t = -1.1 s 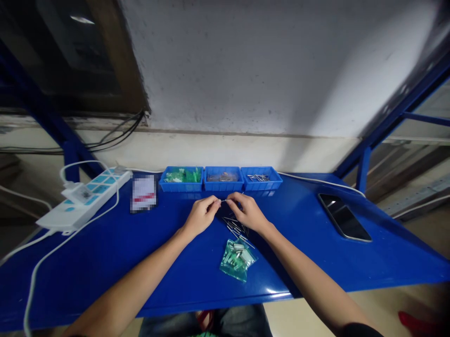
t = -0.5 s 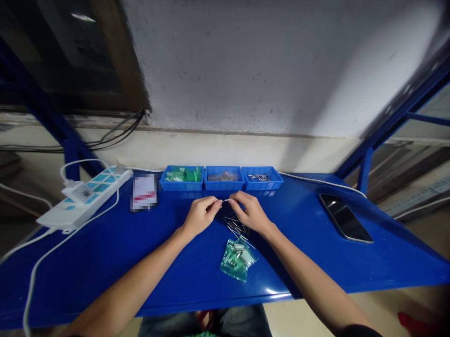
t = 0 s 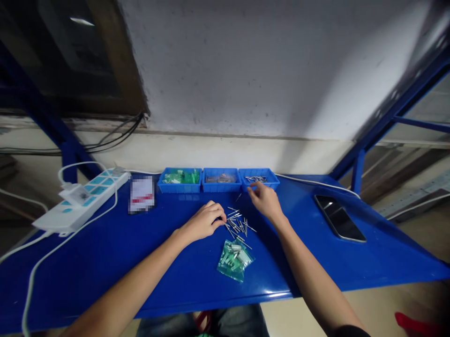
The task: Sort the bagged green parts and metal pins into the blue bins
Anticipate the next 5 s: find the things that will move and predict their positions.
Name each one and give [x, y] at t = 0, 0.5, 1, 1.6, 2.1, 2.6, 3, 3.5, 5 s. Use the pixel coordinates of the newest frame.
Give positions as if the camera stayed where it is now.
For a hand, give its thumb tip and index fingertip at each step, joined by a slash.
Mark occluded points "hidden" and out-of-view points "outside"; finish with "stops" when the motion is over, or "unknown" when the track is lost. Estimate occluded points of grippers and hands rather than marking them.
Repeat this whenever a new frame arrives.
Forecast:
left hand: [225, 221]/[225, 224] [222, 213]/[224, 215] [220, 209]/[222, 215] [222, 211]/[222, 219] [221, 213]/[215, 224] [217, 206]/[220, 208] [216, 207]/[221, 208] [216, 208]/[220, 208] [221, 216]/[221, 218]
right hand: [249, 189]/[249, 187] [226, 208]/[224, 206] [227, 210]/[225, 212] [226, 210]/[225, 215] [225, 210]/[225, 216] [227, 204]/[227, 211] [226, 208]/[224, 210] [225, 206]/[227, 214] [229, 204]/[227, 202]

